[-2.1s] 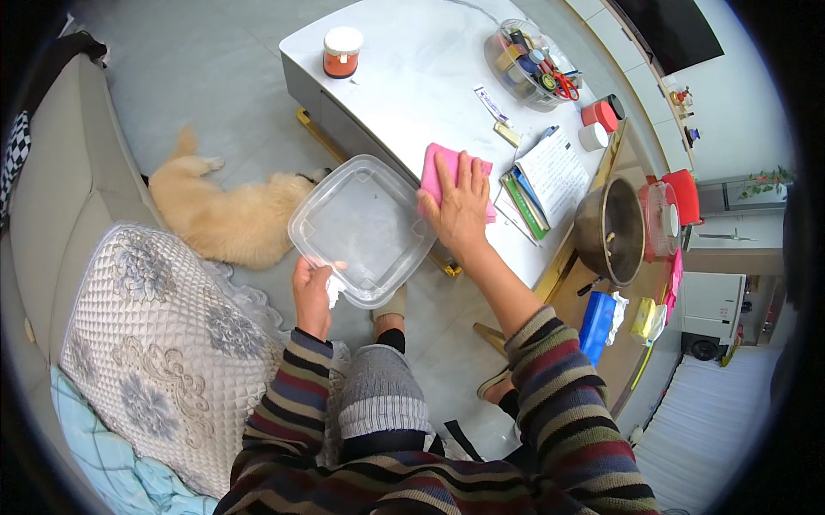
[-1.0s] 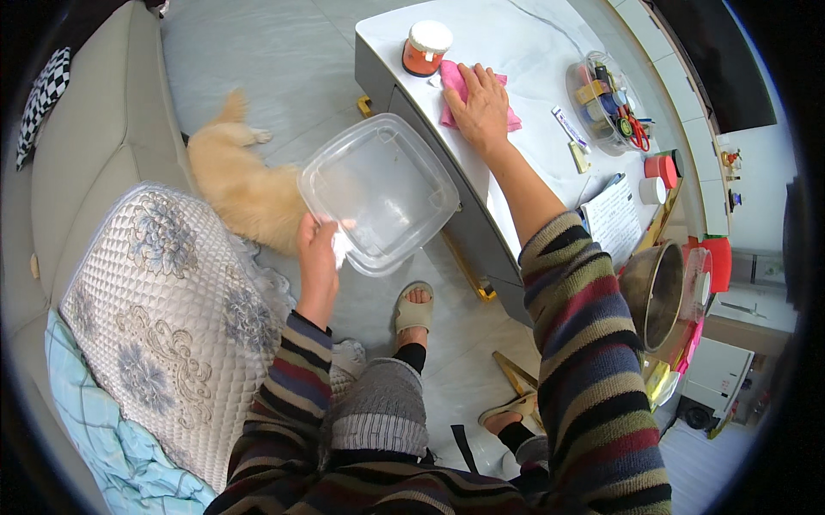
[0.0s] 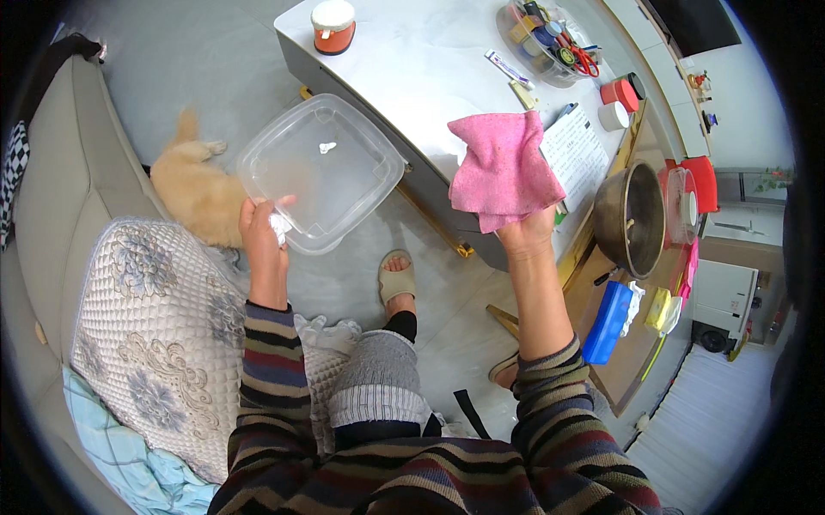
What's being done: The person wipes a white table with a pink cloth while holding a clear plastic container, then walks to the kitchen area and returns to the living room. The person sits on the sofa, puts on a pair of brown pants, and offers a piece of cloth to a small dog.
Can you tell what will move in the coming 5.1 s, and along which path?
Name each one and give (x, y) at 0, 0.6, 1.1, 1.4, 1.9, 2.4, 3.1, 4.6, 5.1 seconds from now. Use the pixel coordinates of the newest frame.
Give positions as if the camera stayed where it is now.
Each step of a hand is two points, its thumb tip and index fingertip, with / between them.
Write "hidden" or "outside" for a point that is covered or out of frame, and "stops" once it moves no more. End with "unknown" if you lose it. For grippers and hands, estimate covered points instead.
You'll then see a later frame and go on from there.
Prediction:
pink cloth: (504, 167) (423, 61) (423, 5) (357, 2) (357, 2) outside (354, 157) (478, 149) (481, 152)
clear square plastic container: (321, 173) (330, 195) (327, 199) (329, 199) (326, 196) (319, 193) (342, 194) stops
orange jar with white lid: (333, 27) (333, 27) (333, 27) (333, 27) (493, 83) stops
crumpled white tissue: (278, 228) (288, 260) (292, 264) (297, 261) (297, 258) (294, 257) (317, 249) stops
small white scrap: (327, 147) (336, 168) (339, 172) (342, 172) (339, 169) (332, 167) hidden (348, 164) (349, 164)
left hand: (269, 198)/(267, 202) (276, 233)/(277, 236) (282, 237)/(282, 241) (287, 237)/(286, 240) (285, 233)/(283, 238) (282, 232)/(281, 235) (305, 223)/(306, 226) (299, 223)/(296, 229) (301, 223)/(298, 227)
right hand: (542, 155)/(520, 133) (409, 75)/(417, 47) (424, 8)/outside (321, 7)/outside (478, 71)/(495, 50) (342, 17)/outside (407, 163)/(399, 146) (470, 180)/(484, 152) (472, 161)/(501, 158)

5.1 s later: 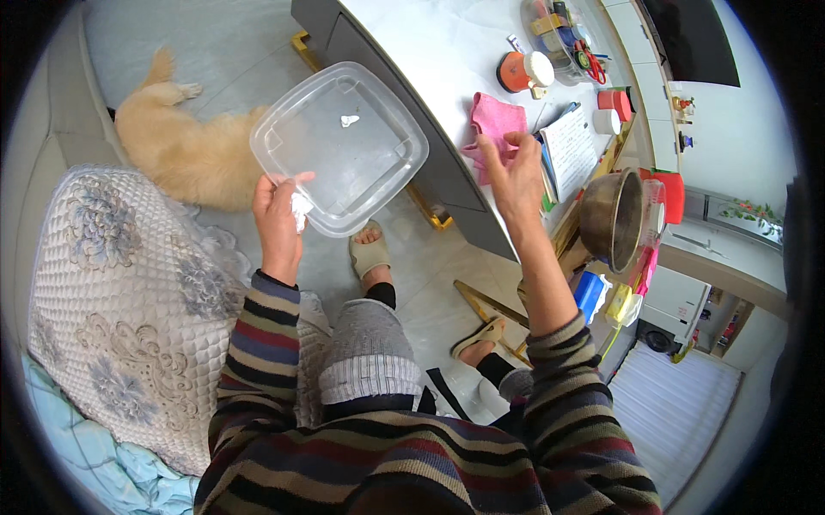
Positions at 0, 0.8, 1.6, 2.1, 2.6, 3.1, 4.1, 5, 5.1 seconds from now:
pink cloth: (496, 133) (559, 167) (588, 192) (564, 52) (401, 67) (403, 38) (490, 121) (519, 90) (520, 87)
right hand: (486, 140)/(511, 142) (622, 191)/(617, 182) (651, 199)/(643, 176) (637, 40)/(612, 23) (471, 85)/(462, 83) outside (471, 133)/(491, 109) (502, 89)/(521, 76) (503, 87)/(521, 75)

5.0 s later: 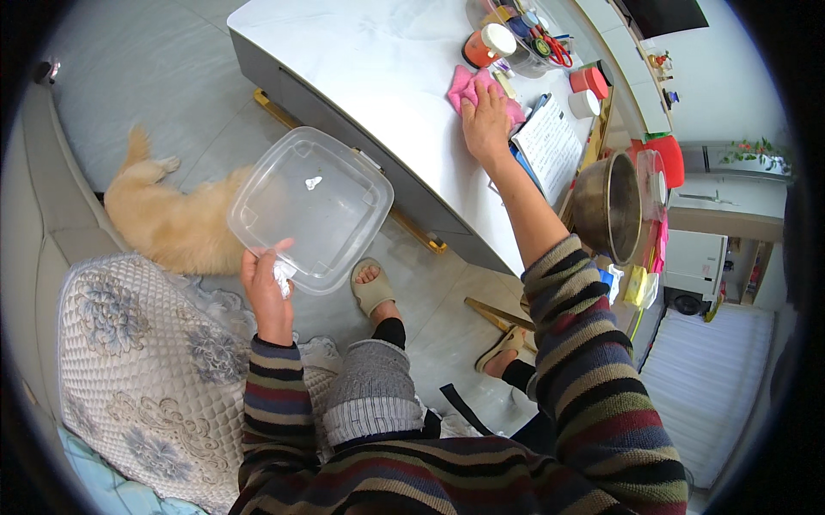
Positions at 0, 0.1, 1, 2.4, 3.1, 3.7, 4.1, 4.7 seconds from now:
pink cloth: (481, 97) (482, 94) (495, 105) (435, 147) (292, 69) (504, 281) (562, 374) (569, 420)
clear square plastic container: (311, 210) (311, 210) (314, 209) (314, 209) (300, 208) (314, 209) (362, 272) (502, 417)
crumpled white tissue: (282, 276) (283, 275) (285, 274) (294, 273) (286, 272) (280, 274) (299, 377) (434, 462)
small white scrap: (312, 183) (312, 181) (315, 181) (315, 182) (301, 179) (314, 181) (373, 221) (526, 401)
left hand: (271, 249)/(268, 253) (271, 249)/(268, 254) (273, 248)/(273, 248) (279, 247)/(279, 249) (270, 246)/(271, 248) (270, 248)/(267, 246) (284, 352)/(284, 350) (444, 454)/(445, 449)
right hand: (463, 100)/(481, 81) (464, 98)/(482, 80) (473, 108)/(490, 90) (411, 167)/(422, 131) (293, 84)/(277, 73) (556, 267)/(525, 251) (600, 370)/(583, 347) (586, 423)/(584, 408)

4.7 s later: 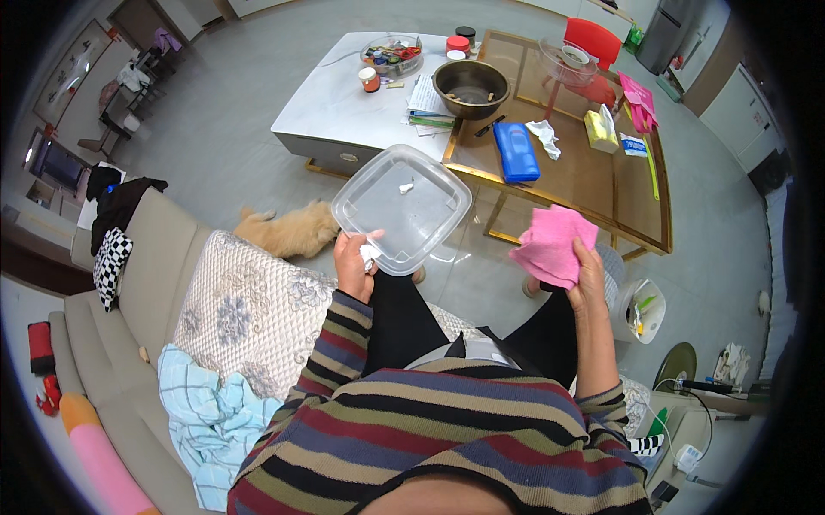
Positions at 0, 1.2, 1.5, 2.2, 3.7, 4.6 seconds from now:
pink cloth: (556, 245) (479, 258) (486, 255) (503, 246) (451, 86) (284, 43)
clear square plastic container: (402, 209) (448, 209) (453, 215) (411, 208) (171, 111) (163, 110)
crumpled white tissue: (369, 255) (396, 215) (407, 224) (383, 251) (152, 139) (145, 124)
small white scrap: (406, 188) (460, 204) (461, 209) (411, 196) (167, 105) (164, 105)
left hand: (362, 234)/(364, 232) (405, 208)/(403, 208) (414, 218)/(415, 219) (382, 231)/(387, 231) (150, 134)/(148, 136) (146, 121)/(145, 121)
right hand: (577, 238)/(570, 228) (480, 258)/(475, 258) (484, 286)/(480, 294) (505, 239)/(501, 238) (451, 77)/(452, 76) (286, 33)/(294, 36)

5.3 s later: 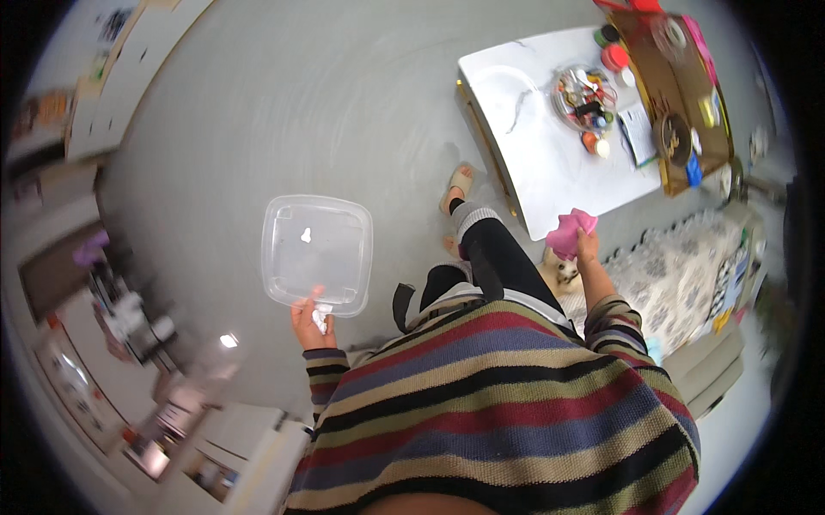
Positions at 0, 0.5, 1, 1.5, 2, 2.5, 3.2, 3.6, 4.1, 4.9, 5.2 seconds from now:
pink cloth: (570, 233) (583, 255) (538, 236) (524, 179) (504, 117) (543, 221) (503, 95) (523, 58) (418, 105) (518, 77) (512, 76)
clear square plastic container: (317, 255) (392, 150) (404, 140) (409, 154) (402, 153) (402, 156) (398, 132) (403, 116) (402, 122) (366, 102) (374, 62)
crumpled white tissue: (320, 317) (343, 186) (356, 151) (369, 160) (362, 162) (363, 166) (366, 154) (373, 137) (372, 143) (332, 127) (335, 82)
small white scrap: (305, 236) (402, 126) (414, 126) (419, 143) (410, 140) (412, 143) (404, 119) (410, 102) (407, 105) (374, 87) (385, 47)
left hand: (309, 299)/(308, 301) (352, 162)/(350, 160) (368, 137)/(367, 134) (379, 149)/(377, 147) (373, 150)/(370, 149) (372, 155)/(369, 153) (370, 142)/(368, 141) (376, 125)/(375, 124) (374, 131)/(373, 129) (336, 113)/(334, 113) (343, 69)/(339, 68)
right hand: (581, 221)/(581, 215) (587, 258)/(593, 253) (528, 228)/(541, 235) unknown

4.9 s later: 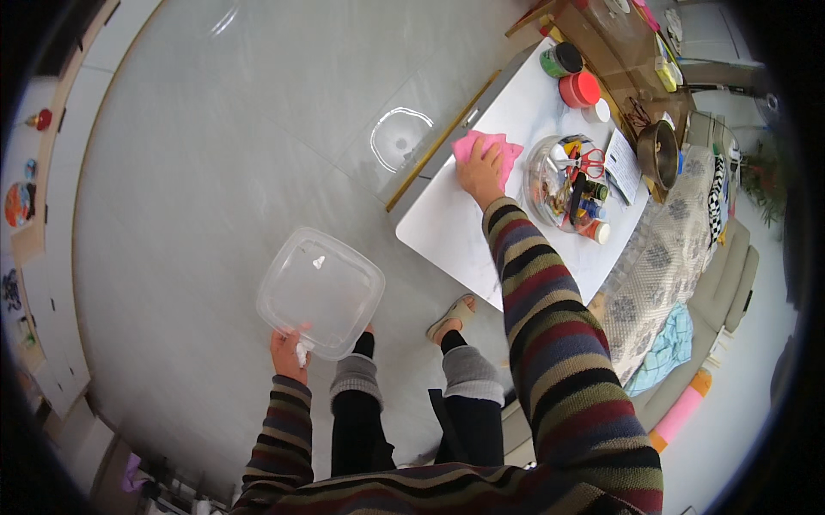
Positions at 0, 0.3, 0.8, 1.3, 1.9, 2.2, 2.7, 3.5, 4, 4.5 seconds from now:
pink cloth: (487, 156) (481, 160) (472, 163) (538, 128) (526, 95) (510, 95) (503, 88) (539, 248) (502, 142) (520, 19)
clear square plastic container: (321, 292) (308, 248) (406, 145) (432, 73) (456, 55) (450, 58) (422, 88) (474, 116) (533, 11) outside
crumpled white tissue: (303, 351) (279, 320) (347, 190) (381, 74) (414, 52) (406, 55) (370, 92) (406, 121) outside outside
small white scrap: (318, 263) (309, 211) (418, 115) (451, 59) (475, 46) (472, 52) (449, 78) (501, 101) (558, 7) outside
left hand: (295, 329)/(292, 329) (275, 290)/(269, 289) (358, 161)/(353, 159) (394, 61)/(394, 59) (425, 43)/(423, 41) (419, 45)/(422, 45) (386, 80)/(388, 78) (425, 103)/(427, 100) outside outside
right hand: (458, 161)/(480, 137) (449, 168)/(474, 143) (442, 166)/(467, 144) (527, 120)/(546, 125) (508, 92)/(522, 81) (490, 96)/(499, 80) (532, 103)/(513, 87) (568, 258)/(551, 237) (534, 107)/(507, 113) (546, 14)/(529, 12)

